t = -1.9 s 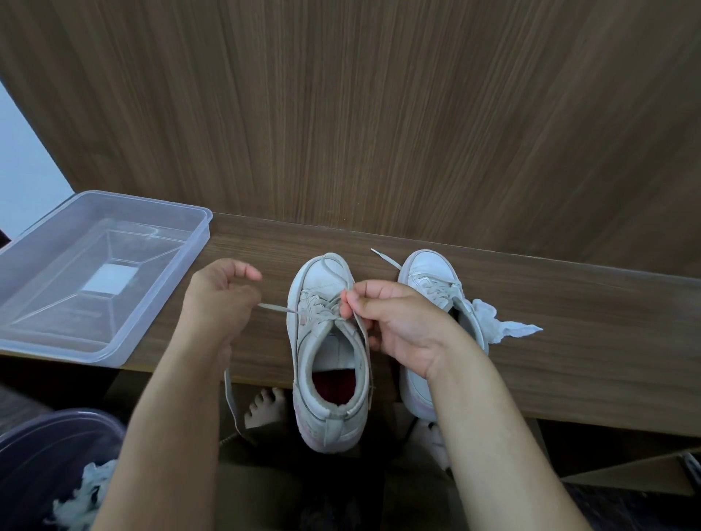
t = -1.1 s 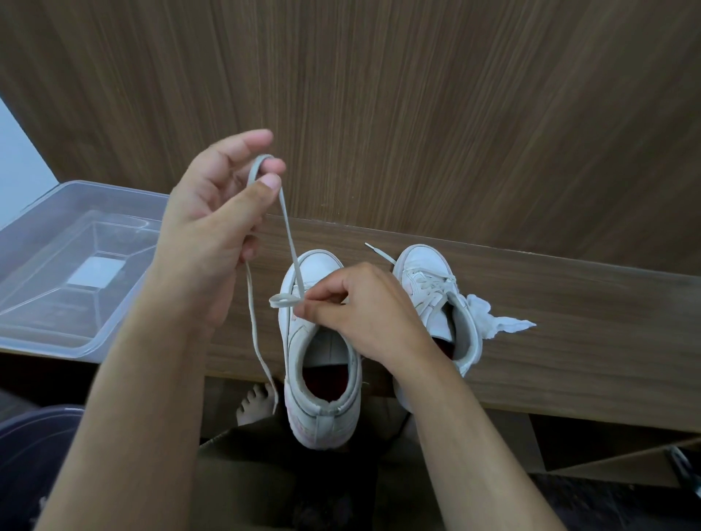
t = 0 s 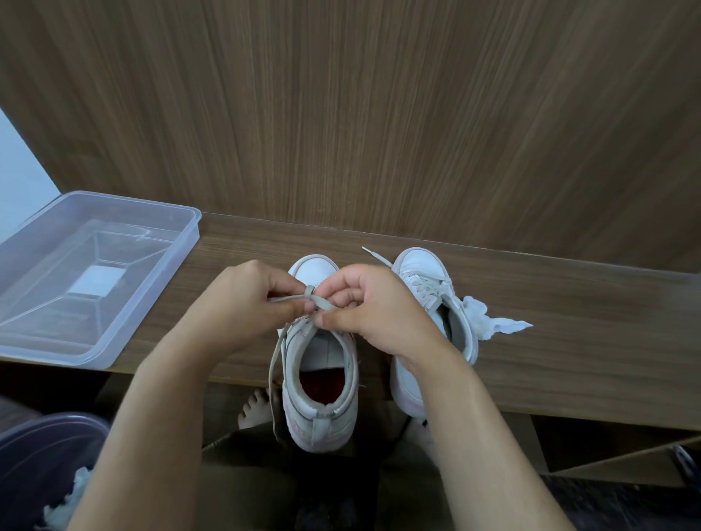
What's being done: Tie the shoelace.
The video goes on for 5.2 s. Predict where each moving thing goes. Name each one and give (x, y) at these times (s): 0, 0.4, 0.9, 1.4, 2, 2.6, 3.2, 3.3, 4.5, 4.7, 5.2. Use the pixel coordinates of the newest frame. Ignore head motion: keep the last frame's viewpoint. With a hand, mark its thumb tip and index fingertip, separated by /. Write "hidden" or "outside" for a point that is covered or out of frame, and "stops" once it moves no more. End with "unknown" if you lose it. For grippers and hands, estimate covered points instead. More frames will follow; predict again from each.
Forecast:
left hand: (316, 303)/(315, 310) (313, 298)/(312, 304) (316, 291)/(319, 301) (316, 289)/(324, 292) (318, 288)/(324, 296) (300, 288)/(305, 299) (310, 286)/(308, 293) (315, 286)/(301, 285) (310, 361)/(306, 330) (303, 366)/(311, 327) (322, 355)/(309, 345)
right hand: (312, 318)/(316, 297) (305, 300)/(299, 282) (297, 313)/(322, 325) (351, 298)/(343, 296) (362, 291)/(352, 295) (384, 334)/(372, 331) (388, 334)/(365, 330) (392, 314)/(367, 306) (384, 268)/(375, 239) (383, 269)/(373, 240) (376, 261)/(368, 233)

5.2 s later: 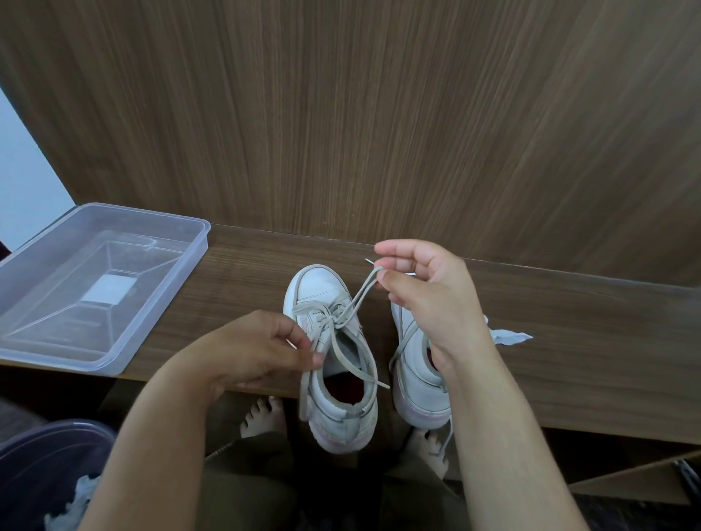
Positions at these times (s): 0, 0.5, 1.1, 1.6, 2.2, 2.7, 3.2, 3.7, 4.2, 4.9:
left hand: (328, 364)/(315, 354) (346, 295)/(348, 287) (303, 265)/(308, 251) (311, 265)/(332, 244) (325, 306)/(328, 263) (334, 312)/(324, 300) (328, 304)/(318, 300) (326, 288)/(327, 284) (316, 280)/(321, 289) (313, 282)/(312, 296)
right hand: (380, 273)/(373, 247) (351, 272)/(346, 244) (332, 297)/(323, 312) (318, 304)/(324, 329) (319, 293)/(325, 326) (325, 304)/(347, 300) (327, 306)/(315, 279) (319, 313)/(336, 270) (323, 303)/(323, 299) (336, 374)/(332, 361)

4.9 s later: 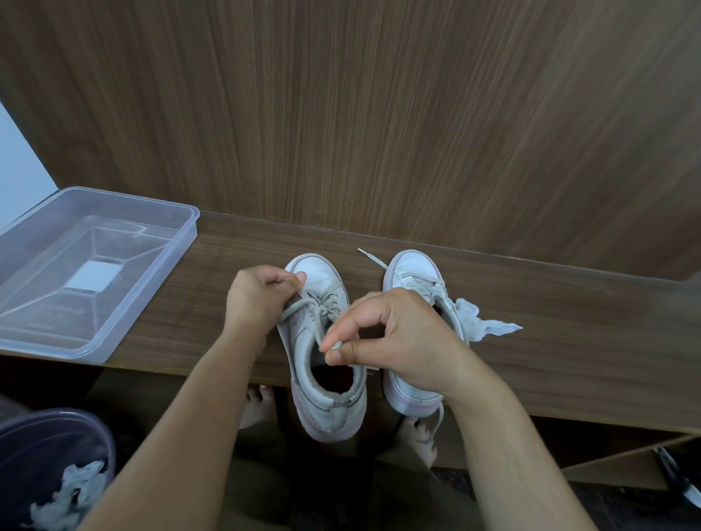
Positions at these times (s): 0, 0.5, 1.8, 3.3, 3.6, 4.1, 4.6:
white lace-up sneaker: (322, 347) (324, 350) (298, 325) stops
white lace-up sneaker: (425, 312) (425, 312) (423, 338) (424, 358) (421, 356) stops
left hand: (304, 270)/(302, 285) (330, 324)/(321, 305) (421, 339)/(397, 350) (342, 249)/(332, 223) (335, 267)/(300, 230) (405, 312)/(401, 315) (391, 265)/(407, 258)
right hand: (326, 362)/(321, 348) (340, 322)/(351, 319) (437, 339)/(449, 336) (471, 251)/(524, 224) (461, 242)/(462, 243) (468, 247)/(450, 205) (405, 303)/(410, 310)

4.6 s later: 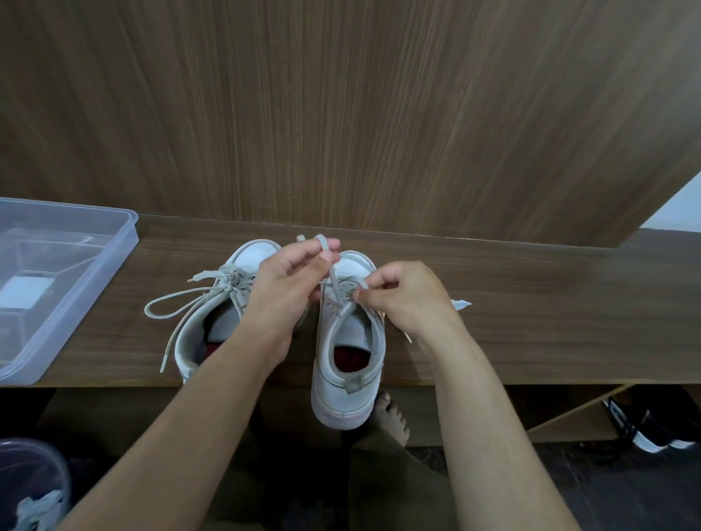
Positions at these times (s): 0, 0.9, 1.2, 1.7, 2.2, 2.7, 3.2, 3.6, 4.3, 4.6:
left hand: (330, 252)/(345, 244) (331, 278)/(329, 286) (326, 267)/(328, 268) (329, 260)/(313, 269) (283, 220)/(284, 250) (297, 241)/(267, 264) (372, 280)/(367, 290) (358, 268)/(369, 227) (287, 165)/(308, 172) (358, 185)/(364, 157)
right hand: (350, 289)/(356, 296) (344, 286)/(343, 298) (352, 277)/(345, 265) (420, 295)/(427, 297) (426, 216)/(428, 237) (462, 247)/(452, 259) (407, 201)/(403, 218) (349, 293)/(335, 293) (341, 297)/(339, 307) (326, 284)/(347, 317)

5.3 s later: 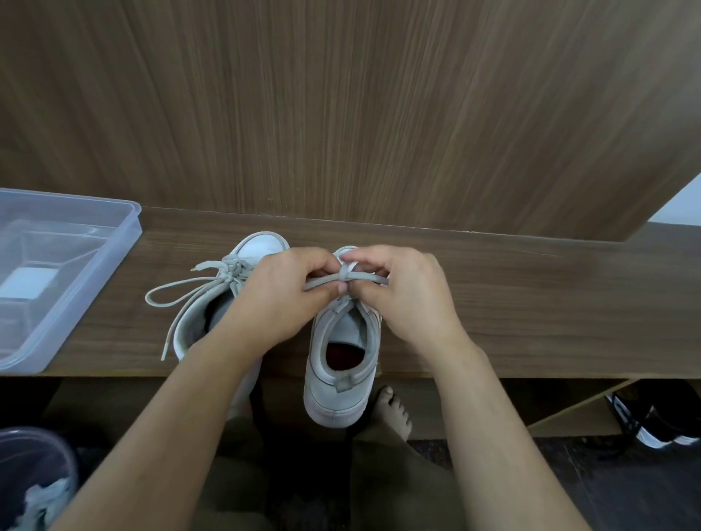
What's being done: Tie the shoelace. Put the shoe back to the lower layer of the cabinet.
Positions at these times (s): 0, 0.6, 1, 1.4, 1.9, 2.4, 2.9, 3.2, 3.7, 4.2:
white lace-up sneaker: (225, 303) (225, 303) (225, 303) (225, 303) (225, 303) (225, 303) (226, 320) (237, 315) (247, 270) (243, 247)
white lace-up sneaker: (343, 336) (334, 335) (337, 335) (343, 335) (344, 335) (343, 335) (329, 351) (321, 332) (299, 253) (299, 216)
left hand: (344, 280)/(343, 284) (332, 262)/(340, 262) (307, 277)/(309, 285) (308, 284)/(310, 293) (307, 277)/(316, 281) (296, 280)/(307, 282) (216, 366)/(199, 331) (227, 369)/(224, 351) (259, 336)/(237, 340) (255, 334)/(227, 342)
right hand: (347, 282)/(335, 264) (366, 277)/(359, 279) (423, 312)/(418, 314) (422, 298)/(415, 284) (429, 315)/(423, 302) (437, 330)/(424, 325) (289, 424)/(319, 355) (301, 364)/(315, 355) (284, 320)/(304, 324) (287, 338)/(306, 342)

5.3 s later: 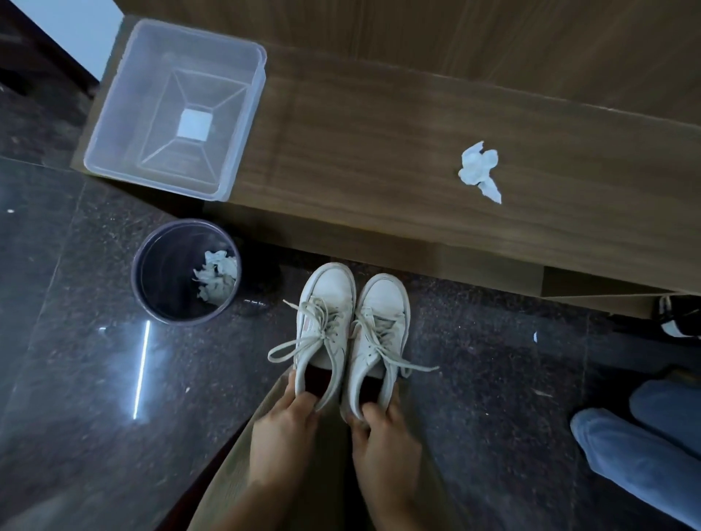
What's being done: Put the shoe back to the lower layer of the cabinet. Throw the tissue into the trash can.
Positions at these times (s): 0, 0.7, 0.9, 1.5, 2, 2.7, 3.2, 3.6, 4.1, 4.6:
white lace-up sneaker: (323, 334) (350, 269) (353, 251) (360, 221) (356, 245) stops
white lace-up sneaker: (378, 344) (382, 275) (384, 257) (391, 226) (382, 250) stops
crumpled white tissue: (479, 170) (479, 170) (479, 170) (479, 170) (479, 170) (478, 162) (418, 197) (349, 226) (259, 235) (176, 257)
left hand: (316, 417)/(311, 424) (343, 307)/(339, 309) (344, 292)/(344, 292) (353, 255)/(352, 247) (357, 294)/(356, 260) (383, 208)/(373, 173) (356, 218)/(347, 184) (336, 238)/(348, 216) (245, 249)/(249, 242) (148, 285)/(131, 258)
right hand: (347, 426)/(357, 424) (367, 308)/(371, 312) (369, 293)/(373, 297) (377, 255)/(381, 252) (381, 292)/(387, 261) (480, 189)/(477, 151) (426, 190)/(418, 195) (350, 223)/(352, 202) (256, 243)/(249, 237) (170, 257)/(166, 263)

